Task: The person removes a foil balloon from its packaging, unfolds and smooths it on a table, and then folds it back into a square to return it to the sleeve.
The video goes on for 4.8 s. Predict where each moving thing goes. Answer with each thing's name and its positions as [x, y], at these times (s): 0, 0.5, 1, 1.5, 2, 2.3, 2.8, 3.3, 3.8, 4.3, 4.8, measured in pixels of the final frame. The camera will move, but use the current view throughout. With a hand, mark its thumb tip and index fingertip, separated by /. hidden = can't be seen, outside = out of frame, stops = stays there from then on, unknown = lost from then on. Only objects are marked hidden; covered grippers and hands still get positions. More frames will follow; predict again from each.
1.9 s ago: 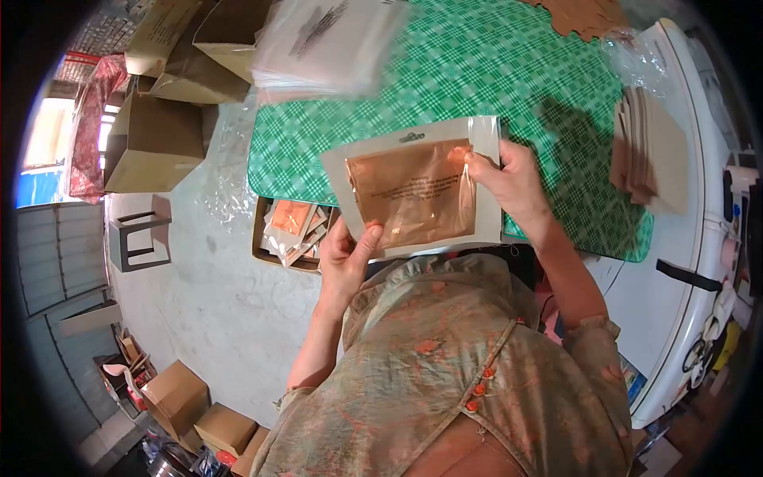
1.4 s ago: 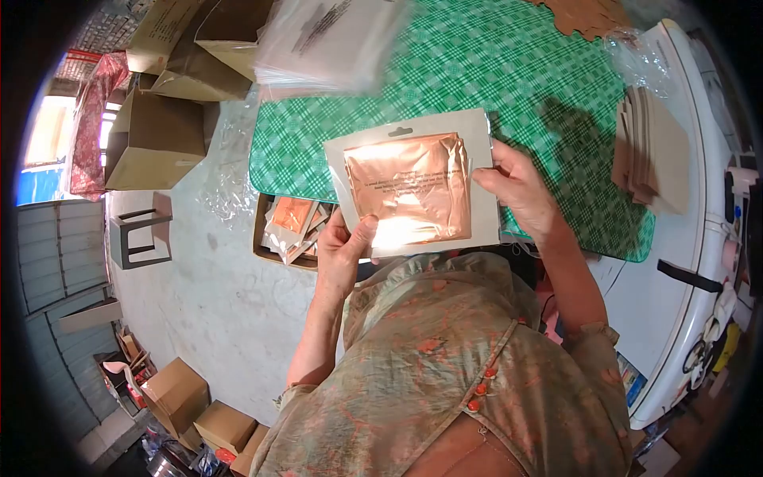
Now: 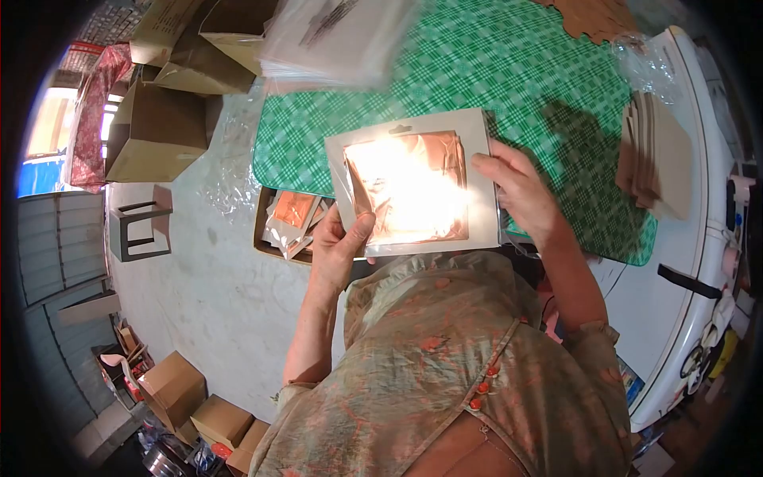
packaged copper foil balloon in card sleeve: [411, 185] [412, 189] [386, 192] [239, 241] [276, 233] stops
left hand: [368, 216]/[368, 203] [371, 219]/[370, 207] [341, 218]/[341, 203] [244, 266]/[246, 262] [266, 252]/[273, 257] [247, 228]/[248, 228] [288, 2]/outside outside outside outside outside
right hand: [471, 162]/[454, 150] [462, 163]/[452, 145] [436, 162]/[423, 149] [429, 56]/[429, 39] outside outside outside outside outside outside outside

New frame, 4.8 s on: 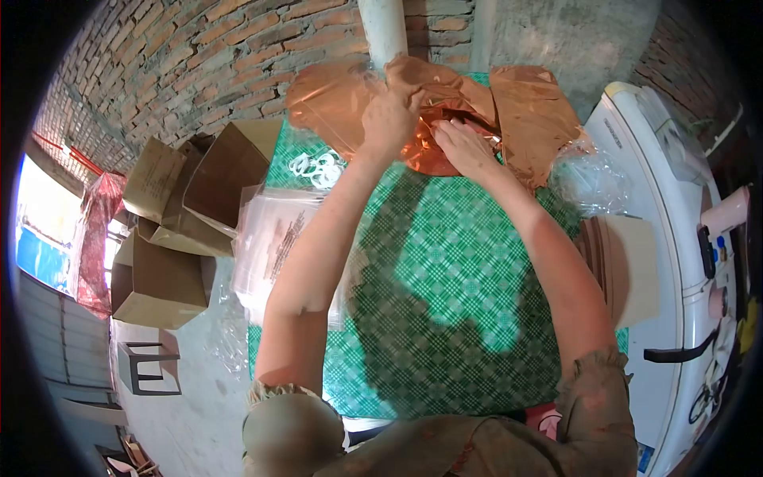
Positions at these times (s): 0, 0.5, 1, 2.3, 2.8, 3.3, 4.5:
copper foil letter A balloon: [439, 95] [335, 53] [365, 271] [429, 308] [412, 300] stops
left hand: [422, 93]/[414, 90] [183, 48]/[201, 38] [338, 359]/[335, 341] [417, 377]/[397, 339] outside outside [367, 137]/[359, 125]
right hand: [430, 144]/[432, 125] [423, 142]/[433, 118] [415, 152]/[410, 131] [389, 180]/[376, 161] [377, 137]/[375, 129] [387, 130]/[378, 121] [367, 132]/[371, 128]

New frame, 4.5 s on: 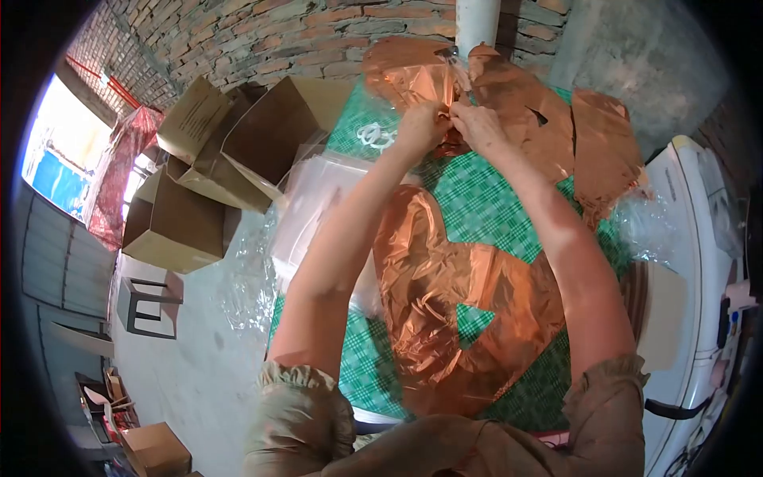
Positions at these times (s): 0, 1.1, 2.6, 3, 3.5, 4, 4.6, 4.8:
rounded copper foil balloon: [423, 89] [426, 88] [426, 89] [425, 89] [426, 90] [433, 93] [385, 38] [330, 51]
left hand: [451, 123]/[444, 109] [439, 108]/[439, 114] [441, 121]/[442, 120] [443, 123]/[442, 119] [440, 118]/[440, 119] [436, 108]/[437, 117] [338, 21]/[340, 23] [248, 70]/[249, 69]
right hand: [450, 119]/[455, 115] [454, 140]/[449, 132] [447, 123]/[455, 118] [458, 122]/[464, 119] [453, 113]/[458, 109] [447, 140]/[442, 127] [445, 144]/[434, 121] [445, 143]/[434, 122]

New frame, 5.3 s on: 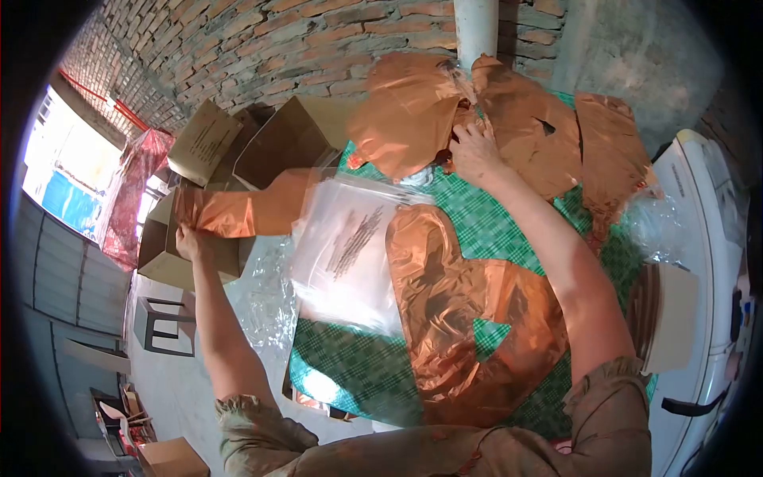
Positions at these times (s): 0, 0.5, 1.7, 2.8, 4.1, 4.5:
rounded copper foil balloon: [250, 209] [210, 294] [225, 315] [236, 324] [106, 264] [188, 447]
left hand: [179, 218]/[184, 219] [163, 288]/[164, 285] [167, 296]/[171, 289] [202, 315]/[206, 312] [40, 286]/[41, 249] unknown
right hand: [456, 162]/[454, 148] [449, 145]/[453, 140] [429, 153]/[404, 136] [421, 70]/[428, 59] [376, 257]/[342, 186] [433, 309]/[417, 243]

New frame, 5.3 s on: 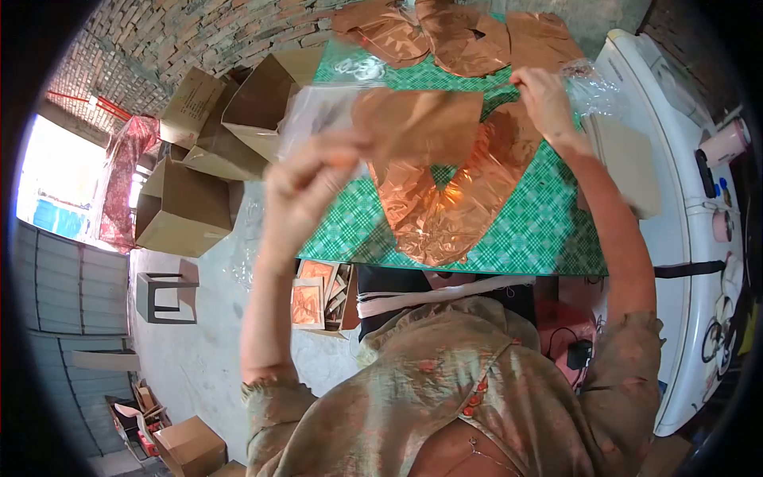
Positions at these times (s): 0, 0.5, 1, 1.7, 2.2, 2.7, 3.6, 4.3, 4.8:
rounded copper foil balloon: [423, 125] [450, 174] [452, 182] [458, 181] [463, 180] [465, 176] [464, 170] [462, 162] [460, 175]
left hand: [354, 166]/[362, 155] [378, 266]/[393, 236] [386, 262]/[379, 243] [394, 262]/[385, 241] [394, 262]/[388, 242] [395, 263]/[390, 244] [411, 256]/[406, 226] [442, 244]/[442, 202] [442, 245]/[444, 207]
right hand: [520, 82]/[515, 76] [508, 124]/[499, 114] [505, 148]/[493, 128] [466, 214]/[450, 177] [465, 215]/[451, 180] [468, 207]/[454, 173] [462, 212]/[451, 176] [457, 200]/[444, 162] [496, 90]/[504, 68]

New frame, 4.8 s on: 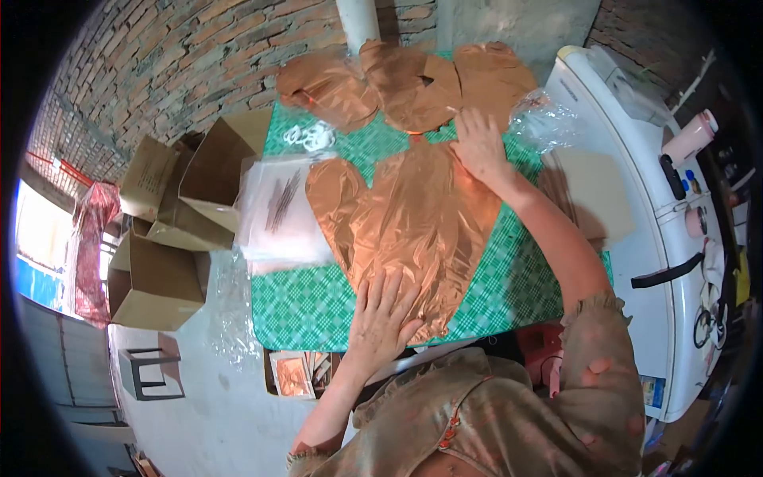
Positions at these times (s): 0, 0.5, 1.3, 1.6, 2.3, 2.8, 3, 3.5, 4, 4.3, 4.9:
long copper foil balloon with red valve: [492, 81] [493, 81] [485, 93] [487, 91] [461, 53] [453, 32] [455, 21] [417, 36] [376, 36] [397, 14] [439, 133]
left hand: [420, 322]/[416, 285] [419, 324]/[403, 279] [444, 174]/[434, 137] [486, 90]/[482, 75] [468, 17]/[479, 26] [444, 3]/[458, 2] outside [328, 6]/[333, 2] [367, 13]/[367, 8] outside [274, 33]/[337, 24]
right hand: [452, 144]/[458, 118] [478, 124]/[478, 123] [481, 86]/[488, 84] [486, 73]/[491, 78] [478, 65]/[494, 47] [442, 65]/[447, 54] [451, 47]/[450, 45] [509, 44]/[511, 44] [465, 28]/[469, 21] [421, 6]/outside [457, 34]/[368, 73]

